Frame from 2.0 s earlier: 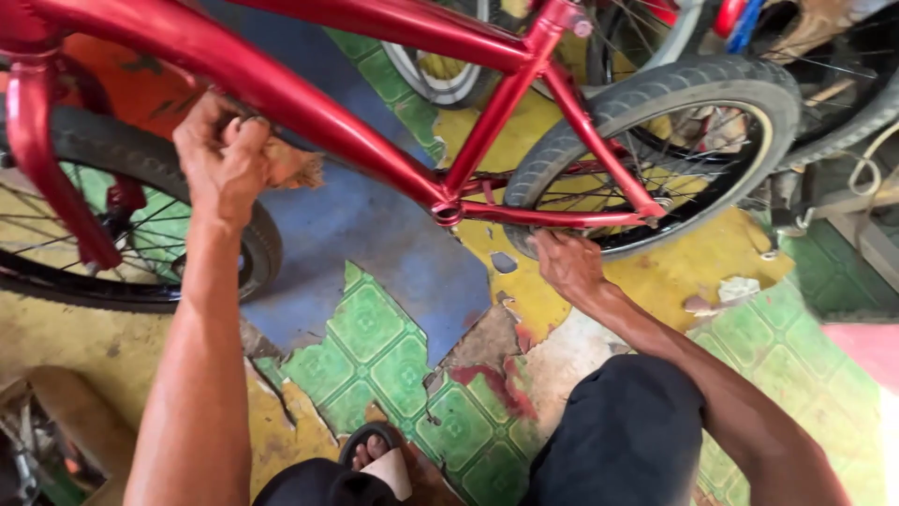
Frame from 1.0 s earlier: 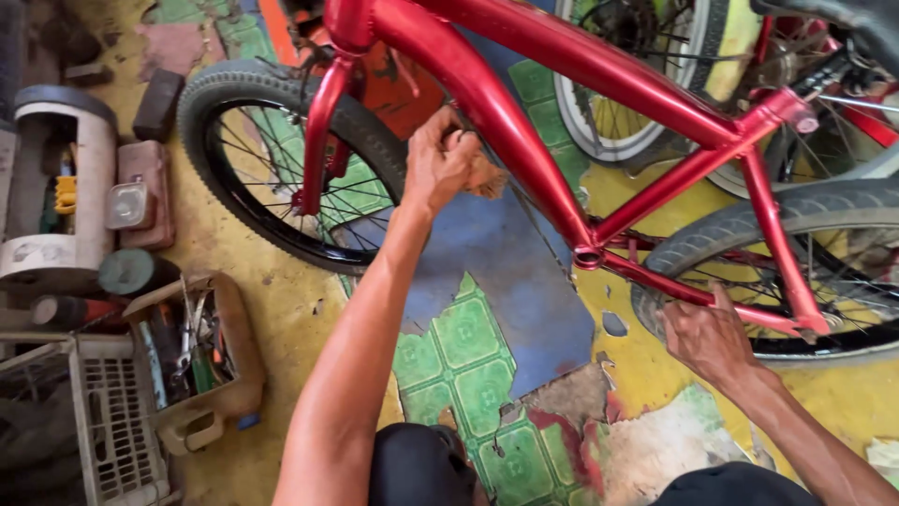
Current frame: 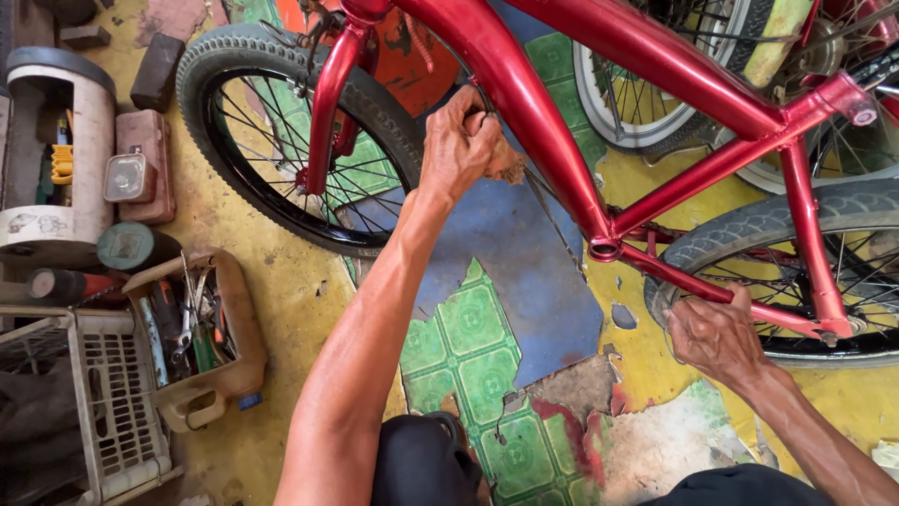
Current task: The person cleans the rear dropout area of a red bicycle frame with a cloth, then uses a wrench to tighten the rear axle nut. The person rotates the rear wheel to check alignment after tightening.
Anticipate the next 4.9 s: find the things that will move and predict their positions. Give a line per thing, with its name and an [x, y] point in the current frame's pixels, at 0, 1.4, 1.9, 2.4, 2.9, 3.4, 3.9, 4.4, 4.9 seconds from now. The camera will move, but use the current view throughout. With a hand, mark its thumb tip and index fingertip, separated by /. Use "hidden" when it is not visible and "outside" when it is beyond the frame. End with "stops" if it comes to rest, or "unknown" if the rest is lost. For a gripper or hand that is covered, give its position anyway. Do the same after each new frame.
small dirty brownish rag: [506, 163] [492, 197] [485, 218] [505, 215] [532, 228] [533, 229] [555, 256] hidden hidden
thin metal brake cable: [548, 200] [531, 200] [512, 202] [533, 197] [551, 207] [556, 206] [667, 278] [777, 349] [734, 362]
left hand: [488, 117]/[479, 118] [494, 157]/[483, 154] [498, 169]/[484, 170] [496, 178]/[491, 185] [527, 187]/[520, 193] [531, 190]/[526, 195] [568, 214]/[566, 211] [629, 316]/[618, 301] [693, 338]/[739, 312]
right hand: [674, 317]/[683, 321] [670, 316]/[682, 318] [685, 314]/[693, 314] [677, 319]/[686, 310] [686, 332]/[698, 346] [687, 331]/[691, 330] [695, 324]/[690, 325] [778, 375]/[804, 369] [769, 361]/[764, 357]

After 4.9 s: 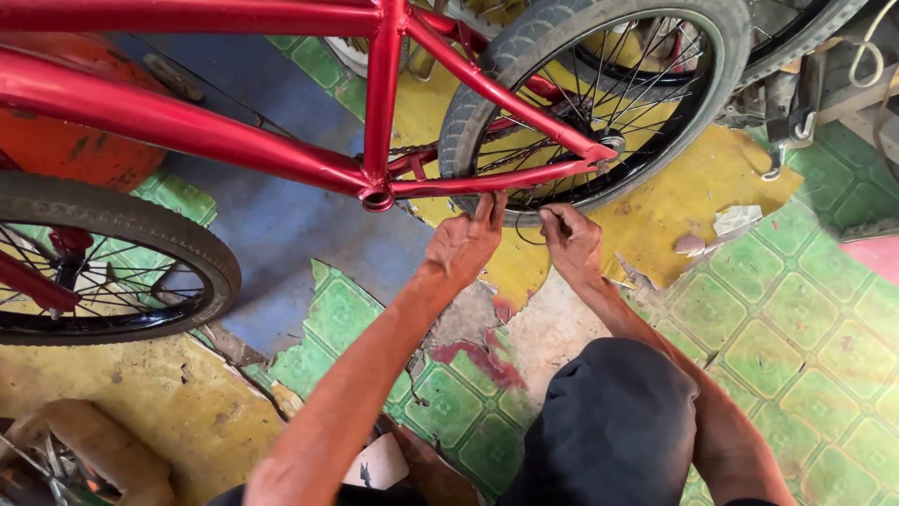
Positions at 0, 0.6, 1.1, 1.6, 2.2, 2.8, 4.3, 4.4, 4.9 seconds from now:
left hand: [478, 230]/[496, 187] [514, 232]/[506, 223] [513, 226]/[514, 224] [510, 223]/[513, 217] [511, 229]/[516, 228] [502, 230]/[508, 230] [488, 239]/[497, 239] [490, 237]/[498, 236] [510, 248]/[514, 245]
right hand: [544, 213]/[542, 211] [551, 210]/[545, 214] [551, 216]/[541, 218] [545, 226]/[537, 212] [528, 225]/[526, 226] [538, 227]/[529, 223] [535, 218]/[530, 213] [535, 219]/[531, 216] [547, 222]/[528, 228]

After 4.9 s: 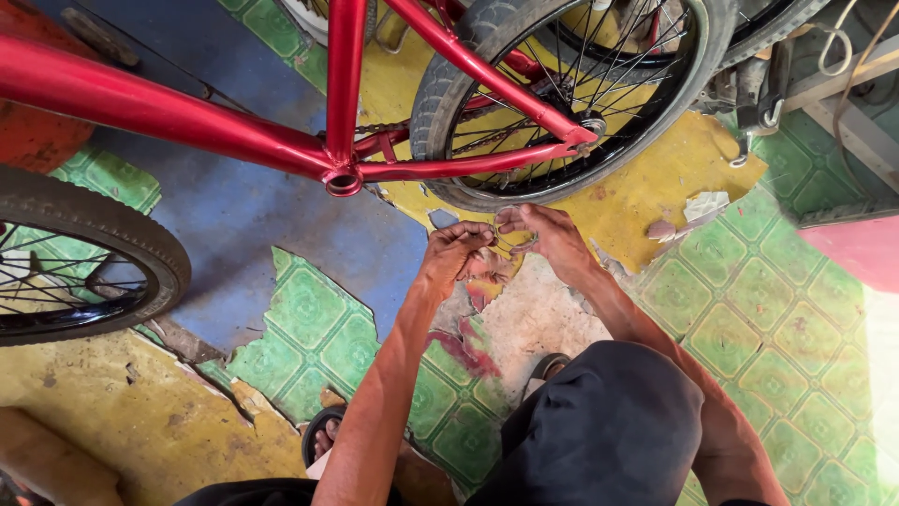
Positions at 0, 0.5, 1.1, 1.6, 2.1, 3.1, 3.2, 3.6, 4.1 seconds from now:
small dirty brownish rag: [486, 266] [482, 259] [505, 262] [510, 276] [501, 264] [497, 275] [492, 275] [495, 269] [499, 260]
thin metal brake cable: [501, 232] [503, 229] [524, 205] [517, 230] [515, 228] [512, 230] [502, 221] [498, 210] [503, 205]
left hand: [485, 235]/[490, 231] [471, 224]/[479, 222] [505, 220]/[506, 221] [505, 233]/[502, 234] [488, 222]/[488, 218] [501, 238]/[491, 235] [495, 239]/[484, 219] [487, 220]/[482, 196] [492, 219]/[494, 224]
right hand: [525, 209]/[505, 214] [533, 232]/[517, 224] [532, 244]/[527, 239] [531, 238]/[525, 230] [542, 221]/[535, 221] [535, 234]/[525, 222] [527, 234]/[519, 224] [518, 233]/[510, 225] [510, 235]/[504, 228]

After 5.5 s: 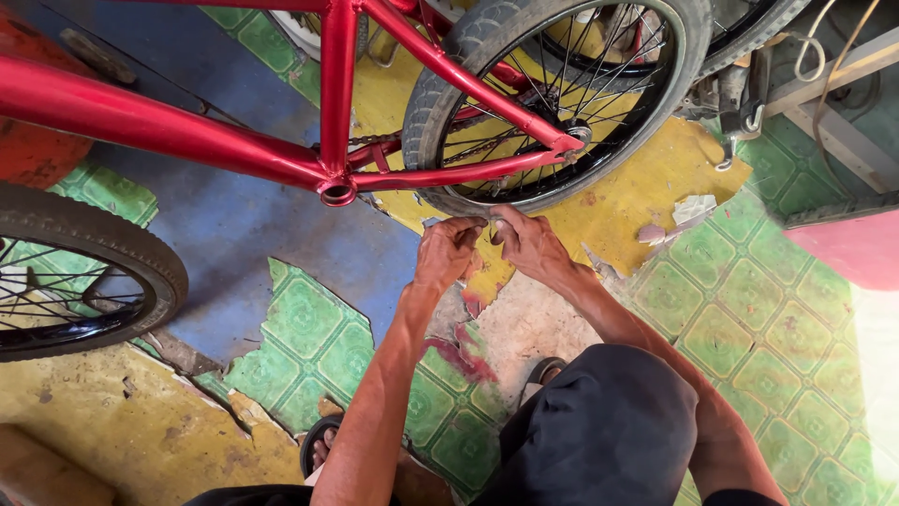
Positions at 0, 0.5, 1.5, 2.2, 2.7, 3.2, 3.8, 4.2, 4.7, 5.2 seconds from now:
small dirty brownish rag: [473, 264] [491, 280] [499, 274] [497, 269] [490, 274] [495, 276] [494, 274] [495, 274] stops
thin metal brake cable: [490, 211] [496, 223] [502, 226] [515, 253] [524, 249] [513, 232] [516, 229] [506, 231] [513, 235] [496, 219]
left hand: [478, 229]/[484, 220] [491, 236]/[491, 243] [495, 234]/[497, 236] [489, 231]/[492, 232] [492, 236]/[494, 236] [490, 236]/[495, 238] [487, 236]/[492, 236] [490, 233]/[496, 237] stops
right hand: [505, 227]/[493, 208] [508, 224]/[506, 219] [512, 230]/[508, 220] [549, 233]/[544, 233] [584, 240]/[573, 232] [520, 221]/[516, 208] [539, 214]/[534, 206] [516, 229]/[519, 220] [550, 237]/[544, 222] [597, 251]/[589, 248]

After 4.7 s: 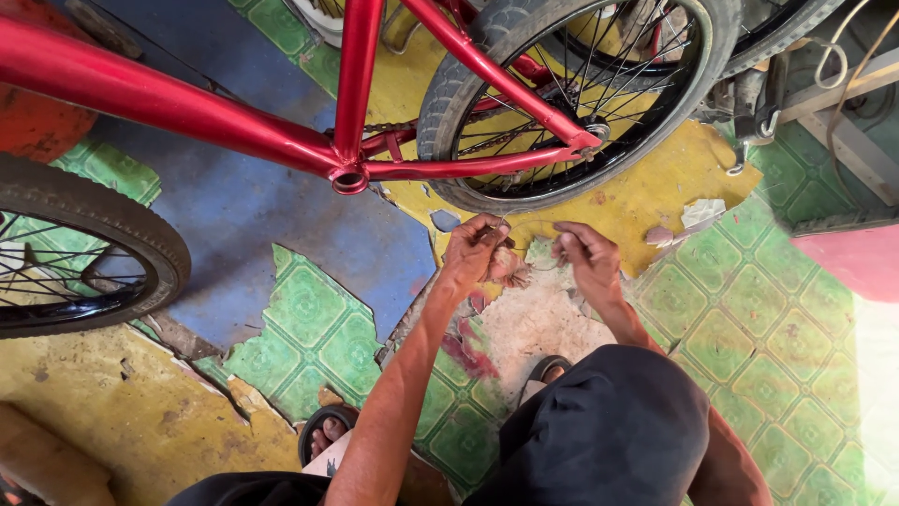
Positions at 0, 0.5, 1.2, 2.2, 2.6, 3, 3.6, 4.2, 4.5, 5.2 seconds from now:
small dirty brownish rag: [507, 268] [513, 266] [514, 271] [510, 277] [510, 267] [517, 280] [529, 300] [489, 291] [486, 280] [465, 286]
thin metal brake cable: [527, 232] [510, 215] [529, 235] [529, 257] [573, 215] [598, 238] [578, 238] [521, 238] [557, 270] [541, 289]
left hand: [504, 229]/[507, 230] [510, 225]/[512, 228] [507, 228]/[514, 240] [527, 239]/[523, 246] [506, 228]/[506, 237] [536, 250]/[518, 263] [554, 264]/[561, 253] [488, 271]/[494, 254] [486, 243]/[492, 230] [490, 242]/[476, 230]
right hand: [565, 236]/[560, 220] [612, 251]/[604, 249] [580, 220]/[568, 215] [537, 293]/[521, 280] [634, 220]/[633, 214] [663, 233]/[662, 230] [564, 269]/[569, 268] [543, 242]/[536, 236] [514, 254]/[498, 241] [525, 238]/[504, 223]

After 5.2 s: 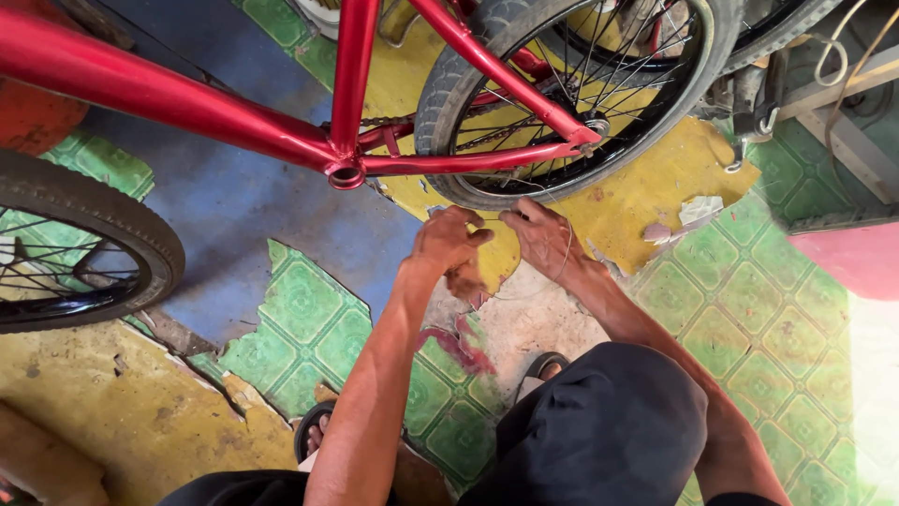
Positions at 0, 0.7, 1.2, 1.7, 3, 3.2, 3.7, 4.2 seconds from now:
small dirty brownish rag: [465, 282] [442, 265] [465, 244] [472, 240] [491, 236] [493, 230] stops
thin metal brake cable: [541, 285] [538, 298] [527, 310] [528, 309] [544, 184] [592, 192] [615, 225] [621, 230]
left hand: [490, 238]/[476, 225] [466, 225]/[462, 222] [467, 194]/[465, 190] [473, 191]/[471, 189] [497, 188]/[490, 186] [496, 190]/[494, 193] [496, 188]/[494, 190] [494, 179]/[492, 193]
right hand: [525, 234]/[505, 218] [497, 209]/[496, 208] [519, 195]/[519, 184] [523, 194]/[521, 185] [618, 189]/[615, 173] [687, 209]/[687, 198] [773, 253]/[781, 256] [785, 280]/[795, 283]

